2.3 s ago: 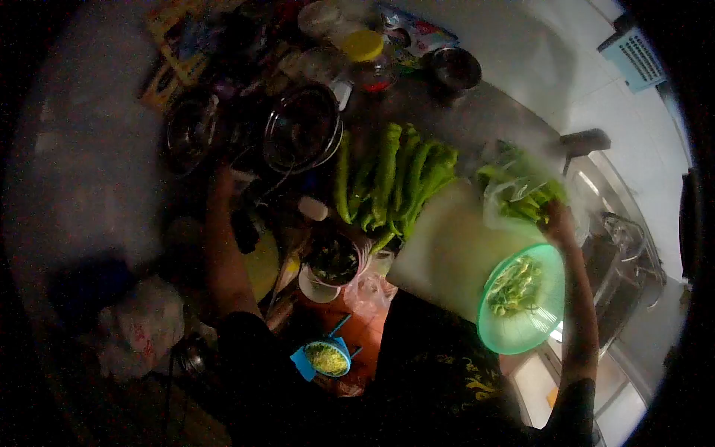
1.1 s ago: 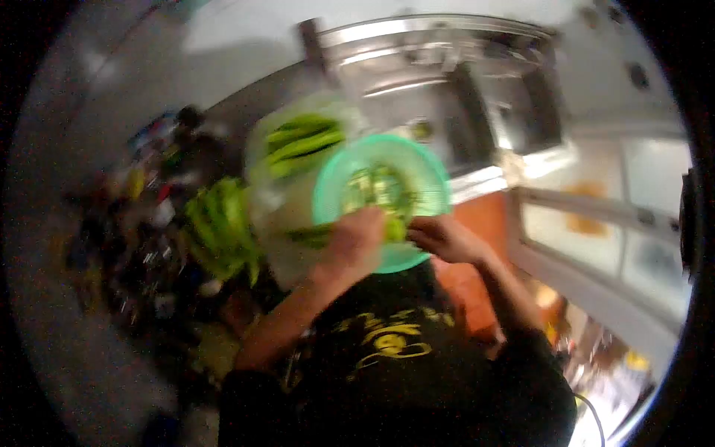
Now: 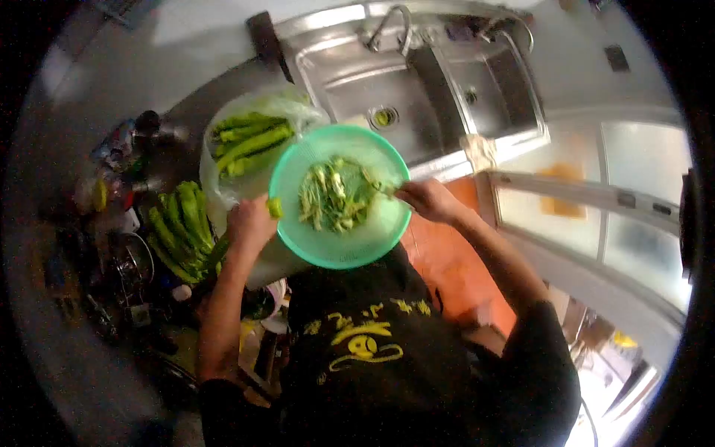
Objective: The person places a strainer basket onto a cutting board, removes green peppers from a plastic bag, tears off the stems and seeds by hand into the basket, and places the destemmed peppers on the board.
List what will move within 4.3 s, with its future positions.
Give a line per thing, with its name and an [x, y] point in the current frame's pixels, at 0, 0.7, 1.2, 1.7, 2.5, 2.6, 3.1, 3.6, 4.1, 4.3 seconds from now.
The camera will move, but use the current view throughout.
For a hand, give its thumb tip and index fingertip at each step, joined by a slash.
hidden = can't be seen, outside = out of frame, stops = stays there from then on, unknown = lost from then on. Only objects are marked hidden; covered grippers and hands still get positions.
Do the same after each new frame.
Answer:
long green pepper: [240, 229] [280, 218] [410, 181] [367, 180] [358, 196] [335, 201] [353, 229] [368, 226] [366, 233] [366, 237]
left hand: [283, 213]/[272, 205] [291, 238]/[271, 199] [184, 285]/[186, 285] [172, 288]/[174, 287] [165, 280]/[163, 275] [186, 268]/[180, 258] [325, 216]/[318, 202] [351, 208]/[340, 205] [352, 217]/[331, 214] [350, 221]/[331, 220]
right hand: [396, 201]/[392, 198] [311, 264]/[305, 234] [407, 221]/[406, 192] [367, 223]/[368, 197] [353, 244]/[363, 220] [344, 251]/[349, 228] [365, 270]/[371, 253] [390, 266]/[393, 247] [392, 271]/[389, 248] [392, 279]/[385, 259]

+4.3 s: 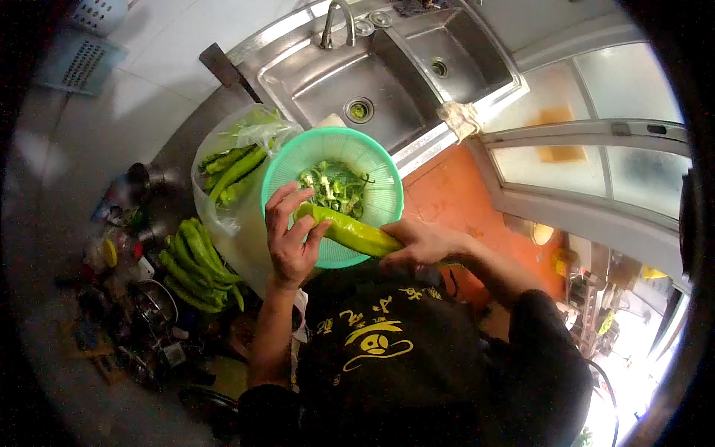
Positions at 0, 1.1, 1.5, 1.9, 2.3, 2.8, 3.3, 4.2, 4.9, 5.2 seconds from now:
long green pepper: [351, 231] [358, 226] [357, 217] [357, 215] [363, 220] [362, 214] [361, 221] [375, 196] [308, 211] [207, 278]
left hand: [330, 220]/[312, 223] [349, 237]/[342, 225] [369, 241]/[371, 227] [330, 209]/[328, 203] [333, 232]/[335, 219] [327, 230]/[330, 217] [329, 241]/[331, 232] [306, 224]/[303, 220] [328, 231]/[326, 219] [214, 274]/[214, 275]
right hand: [386, 266]/[379, 249] [387, 253]/[388, 235] [383, 247]/[384, 228] [389, 239]/[392, 220] [396, 238]/[397, 218] [401, 230]/[399, 212] [401, 234]/[400, 215] [410, 210]/[407, 192] [362, 228]/[345, 206] [266, 237]/[248, 221]

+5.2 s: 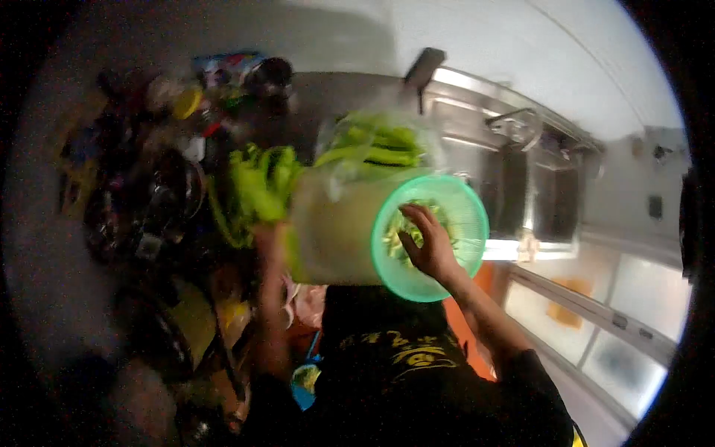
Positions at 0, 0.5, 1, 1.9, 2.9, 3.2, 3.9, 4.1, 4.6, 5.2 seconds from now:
long green pepper: [271, 212] [234, 184] hidden hidden hidden hidden hidden hidden hidden hidden
long green pepper: hidden [391, 158] [443, 205] [429, 252] [400, 269] [392, 235] [224, 188] [228, 187] [222, 194] hidden
long green pepper: hidden hidden hidden hidden hidden hidden [393, 161] [393, 161] [364, 158] [379, 143]
clear plastic bag of peppers: [374, 148] [374, 148] [374, 148] [374, 148] [374, 148] [374, 148] [374, 148] [374, 148] [373, 146] [419, 146]
left hand: [284, 216]/[278, 216] [244, 201]/[241, 200] [394, 200]/[388, 179] [454, 274]/[468, 254] [436, 284]/[435, 269] [435, 257]/[432, 238] [241, 161]/[220, 152] [235, 155]/[216, 149] [328, 165]/[324, 152] [336, 178]/[327, 135]
right hand: [403, 233]/[402, 209] [405, 145]/[401, 135] [465, 239]/[465, 235] [491, 285]/[486, 283] [467, 295]/[465, 287] [469, 265]/[472, 259] [447, 247]/[448, 233] [404, 180]/[401, 170] [392, 162]/[386, 147] [436, 170]/[437, 154]

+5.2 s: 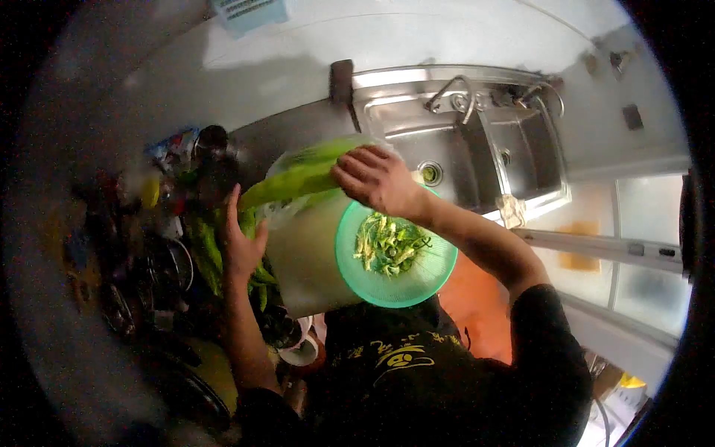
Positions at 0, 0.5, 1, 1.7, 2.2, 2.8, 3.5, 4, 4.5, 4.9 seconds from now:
long green pepper: [288, 184] [256, 249] [282, 209] [416, 276] [396, 298] [363, 290] [340, 267] [399, 292] [442, 262] [439, 281]
clear plastic bag of peppers: [324, 173] [350, 171] [328, 176] [302, 179] stops
left hand: [272, 224]/[251, 190] [238, 282]/[218, 262] [271, 235]/[255, 222] [407, 283]/[414, 259] [403, 306]/[400, 291] [396, 296]/[390, 284] [365, 269]/[359, 262] [441, 308]/[435, 263] [422, 245]/[416, 235] [416, 259]/[405, 253]
right hand: [348, 188]/[341, 174] [392, 214]/[392, 173] [369, 205]/[367, 187] [439, 285]/[438, 283] [418, 306]/[419, 302] [409, 300]/[408, 293] [418, 270]/[416, 264] [381, 312]/[380, 268] [436, 301]/[437, 280] [442, 316]/[427, 313]

